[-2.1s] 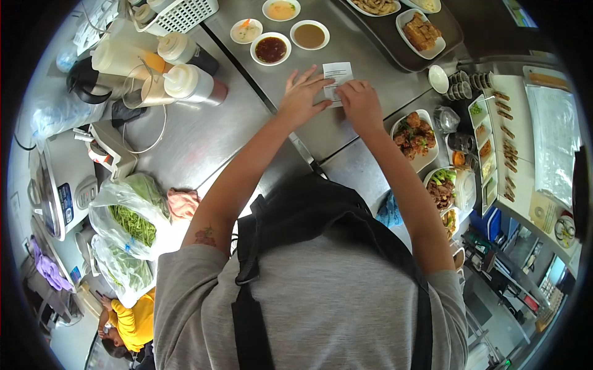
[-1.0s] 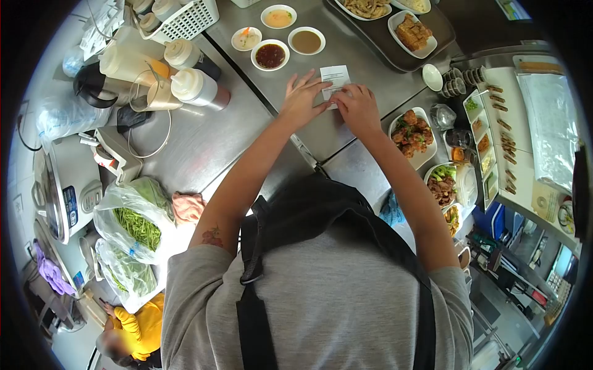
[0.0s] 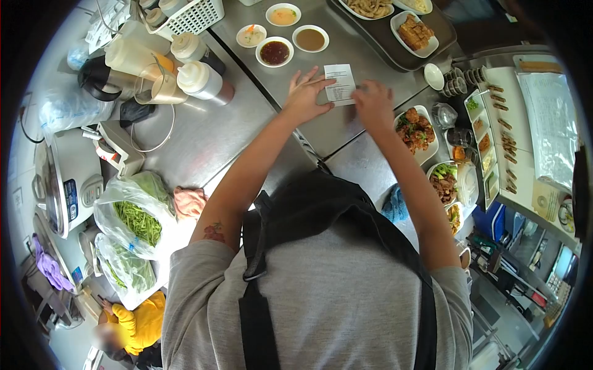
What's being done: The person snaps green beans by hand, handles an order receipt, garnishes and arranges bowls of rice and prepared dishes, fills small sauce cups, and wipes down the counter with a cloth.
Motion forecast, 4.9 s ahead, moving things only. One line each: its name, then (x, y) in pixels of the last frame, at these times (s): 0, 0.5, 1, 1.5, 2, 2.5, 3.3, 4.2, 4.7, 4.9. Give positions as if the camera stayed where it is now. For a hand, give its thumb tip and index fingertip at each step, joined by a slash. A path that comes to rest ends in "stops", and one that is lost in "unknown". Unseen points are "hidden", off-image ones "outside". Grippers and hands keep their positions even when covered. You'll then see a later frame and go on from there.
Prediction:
white paper order receipt: (340, 84) (353, 44) hidden hidden hidden hidden hidden hidden hidden hidden
small white cup of light brown sauce: (310, 40) (310, 40) (310, 40) (310, 40) (310, 40) (312, 38) (444, 23) (445, 28) stops
small white cup of dark red sauce: (274, 52) (274, 52) (274, 52) (274, 52) (274, 52) (280, 53) (317, 42) (382, 33) (397, 36) (402, 38)
square white plate of sliced fried pork: (414, 34) (414, 34) (414, 34) (414, 34) (414, 34) (414, 34) (414, 34) (414, 34) (426, 38) (428, 37)
left hand: (331, 106)/(335, 81) (345, 62)/(356, 41) unknown
right hand: (358, 98)/(358, 96) (347, 139)/(349, 122) (351, 143)/(354, 128) (354, 122)/(358, 117) (313, 54)/(310, 10) (319, 51)/(313, 17) (442, 31)/(451, 15) (443, 27)/(443, 30) (446, 39)/(445, 41) (450, 42)/(448, 45)

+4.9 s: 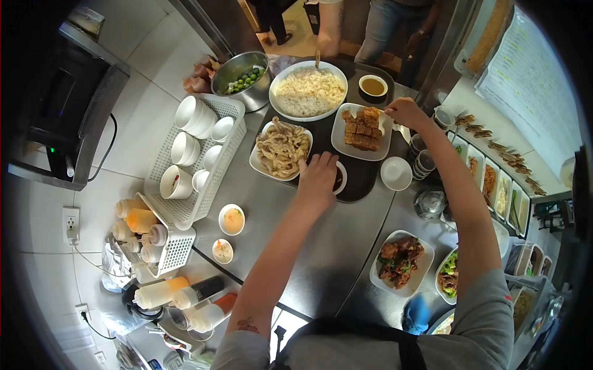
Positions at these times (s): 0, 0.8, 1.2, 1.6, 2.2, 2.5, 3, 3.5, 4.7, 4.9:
blue cloth: (415, 314) (415, 314) (415, 314) (404, 314) (473, 356) (476, 339) (468, 321) (459, 317) (461, 318) (459, 325)
large round white bowl of egg and vegetable soup: (444, 323) (444, 323) (444, 323) (444, 323) (444, 319) (443, 316) (418, 310) (416, 317) (414, 310) (412, 314)
left hand: (329, 194)/(335, 159) (333, 215)/(322, 204) (354, 320)/(360, 314) (432, 333)/(438, 328) (422, 348)/(422, 343) (426, 344)/(423, 338) (420, 315)/(419, 310) (437, 312)/(438, 308) (446, 312)/(445, 307) (437, 317)/(435, 311)
right hand: (386, 111)/(388, 113) (557, 258)/(553, 261) (520, 341)/(513, 339) (393, 340)/(401, 329) (479, 356)/(479, 354) (485, 341)/(486, 337) (469, 319)/(466, 315) (452, 310)/(447, 305) (456, 329)/(458, 326) (451, 339)/(450, 338)

